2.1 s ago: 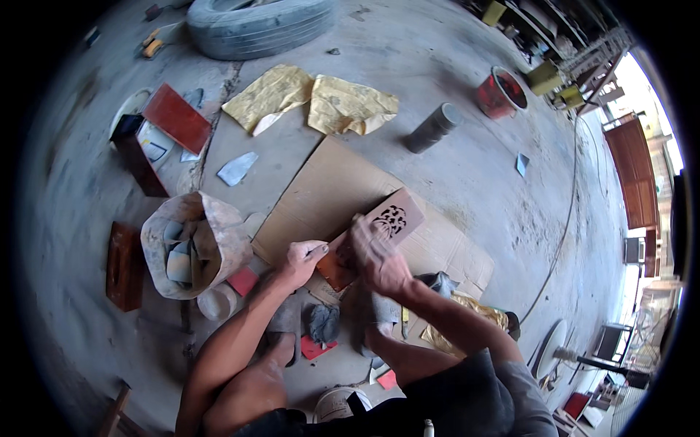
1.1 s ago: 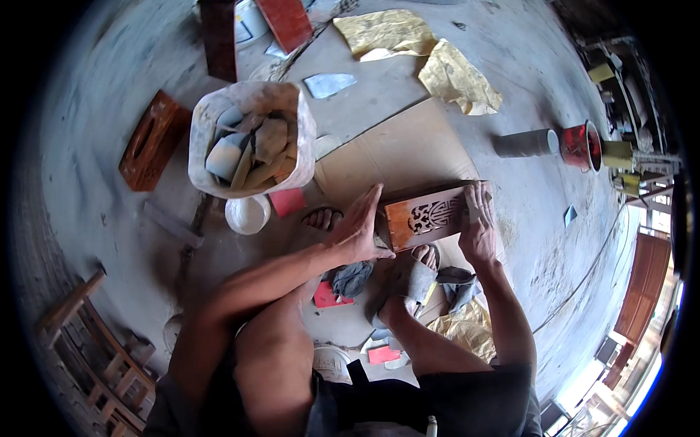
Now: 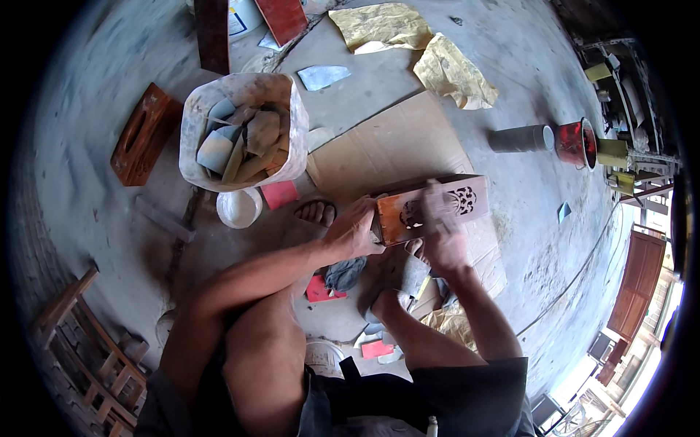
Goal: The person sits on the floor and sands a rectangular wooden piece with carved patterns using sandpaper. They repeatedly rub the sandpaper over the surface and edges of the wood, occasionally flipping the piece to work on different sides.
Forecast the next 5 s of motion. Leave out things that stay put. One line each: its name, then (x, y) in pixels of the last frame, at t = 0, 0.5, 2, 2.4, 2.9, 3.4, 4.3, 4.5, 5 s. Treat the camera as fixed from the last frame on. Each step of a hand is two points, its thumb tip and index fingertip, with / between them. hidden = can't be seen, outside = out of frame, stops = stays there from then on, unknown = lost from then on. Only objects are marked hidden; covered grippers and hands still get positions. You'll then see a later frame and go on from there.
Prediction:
grey sandpaper piece: (436, 201) hidden hidden hidden hidden hidden (402, 202) (439, 197) (471, 194)
right hand: (423, 225)/(426, 190) (385, 241)/(378, 209) (395, 263)/(395, 232) (387, 264)/(389, 230) (381, 241)/(382, 203) (386, 257)/(385, 225) (396, 232)/(396, 197) (430, 216)/(432, 186) (453, 206)/(462, 184)

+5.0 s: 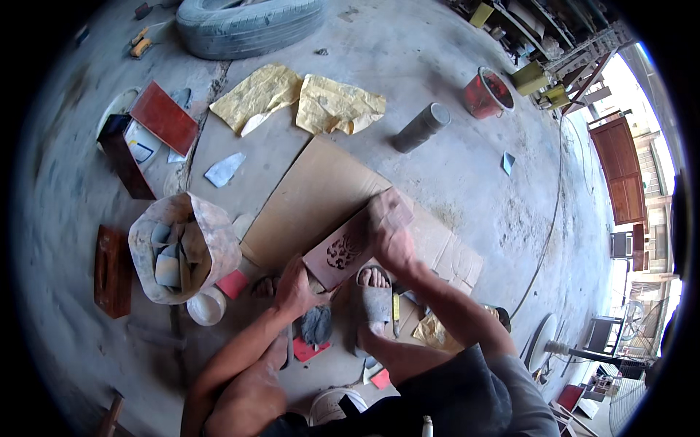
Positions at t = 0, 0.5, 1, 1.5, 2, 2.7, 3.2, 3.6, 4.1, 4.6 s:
grey sandpaper piece: (387, 208) (401, 198) hidden hidden hidden hidden (405, 223) (398, 223) (392, 201) (407, 190)
right hand: (376, 227)/(375, 204) (391, 214)/(396, 188) (351, 304)/(331, 281) (372, 287)/(350, 274) (353, 309)/(328, 294) (355, 309)/(333, 292) (400, 237)/(402, 211) (393, 243)/(395, 215) (386, 220)/(391, 191) (403, 204)/(401, 193)

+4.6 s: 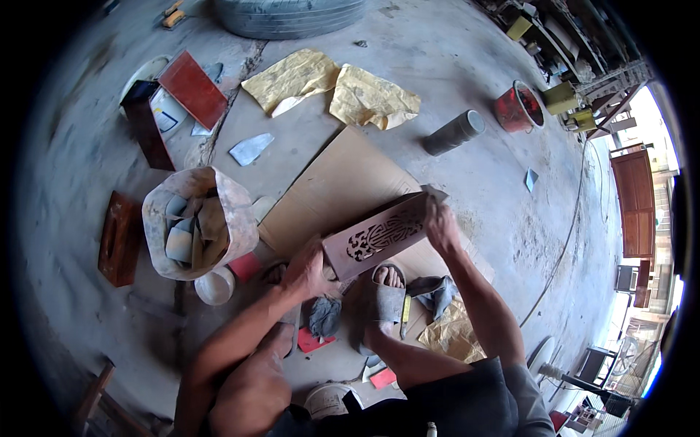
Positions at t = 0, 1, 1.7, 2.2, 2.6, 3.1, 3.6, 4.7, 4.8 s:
carved wooden box: (382, 234) (376, 220) (368, 221) stops
grey sandpaper piece: (434, 193) (379, 284) hidden hidden hidden hidden hidden hidden hidden
tan folded sandpaper: (329, 273) (357, 295) (344, 243) (350, 240) (322, 223) (344, 233) (328, 214) (338, 187) (339, 190)
left hand: (339, 281)/(332, 236) (349, 298)/(356, 284) (363, 264)/(366, 235) (366, 260)/(369, 234) (342, 241)/(339, 214) (351, 244)/(353, 216) (346, 234)/(346, 203) (348, 207)/(345, 178) (345, 212)/(343, 183)
right hand: (428, 207)/(427, 196) (368, 300)/(367, 288) (421, 201)/(422, 194) stops

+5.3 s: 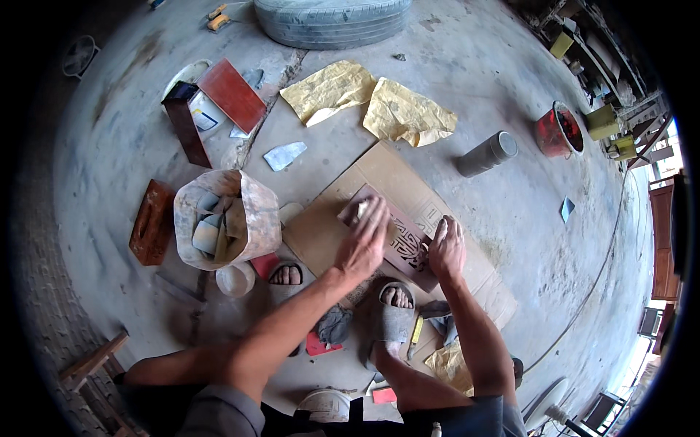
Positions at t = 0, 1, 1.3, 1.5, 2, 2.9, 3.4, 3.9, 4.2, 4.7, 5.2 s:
tan folded sandpaper: (369, 216) (354, 210) (358, 214) (358, 215) (361, 223) (342, 230) (356, 244) (345, 235) (345, 230) (369, 239) (393, 273)
left hand: (380, 233)/(383, 207) (374, 235)/(369, 199) (375, 236)/(369, 199) (374, 235)/(368, 198) (375, 245)/(369, 207) (366, 257)/(361, 220) (364, 267)/(368, 234) (368, 267)/(372, 236) (364, 247)/(367, 222) (376, 260)/(387, 235) (389, 283)/(405, 263)

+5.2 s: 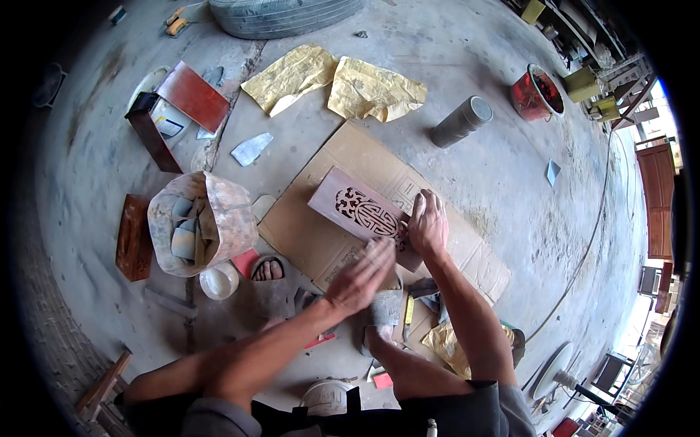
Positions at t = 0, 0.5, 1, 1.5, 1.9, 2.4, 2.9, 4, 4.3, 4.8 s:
tan folded sandpaper: (377, 256) (356, 215) (389, 242) (361, 215) (394, 246) (357, 206) (371, 212) (353, 192) (359, 198) (338, 183)
left hand: (374, 266)/(388, 244) (366, 233)/(375, 205) (387, 250)/(397, 226) (377, 240)/(383, 212) (390, 255)/(401, 230) (372, 227)/(379, 199) (374, 227)/(366, 190) (364, 211)/(361, 181) (363, 218)/(365, 188) (356, 210)/(355, 179)

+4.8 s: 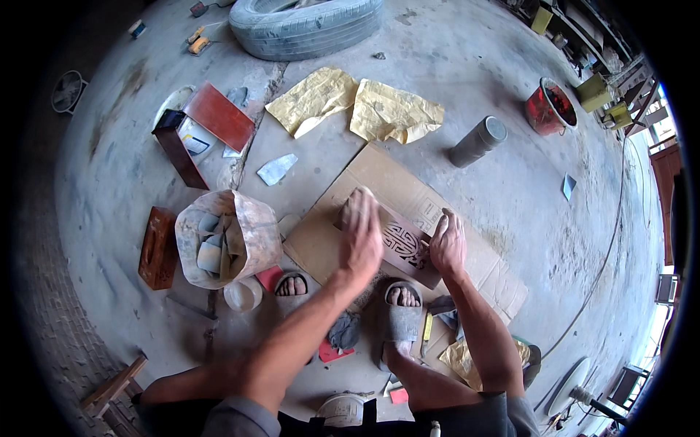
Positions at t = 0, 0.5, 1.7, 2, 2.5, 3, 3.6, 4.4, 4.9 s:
carved wooden box: (392, 236) (399, 240) (384, 240) (384, 240) (387, 256) stops
grey sandpaper piece: hidden hidden (364, 282) (400, 276) (417, 221) (412, 228) (415, 225) (436, 216) (422, 226)
tan folded sandpaper: (360, 204) (394, 221) hidden hidden hidden hidden hidden hidden hidden
left hand: (377, 230)/(376, 200) (405, 233)/(408, 214) (354, 291)/(347, 280) (381, 272)/(369, 262) (376, 262)/(363, 263) (374, 259)/(365, 260) (371, 257)/(365, 259) (370, 255)/(362, 261) (368, 257)/(360, 262)
right hand: (445, 219)/(446, 210) (451, 225)/(455, 210) (383, 281)/(380, 280) (417, 264)/(404, 261) (413, 251)/(403, 214) (409, 243)/(403, 214) (404, 247)/(402, 216) (425, 230)/(425, 204) (421, 243)/(415, 215)

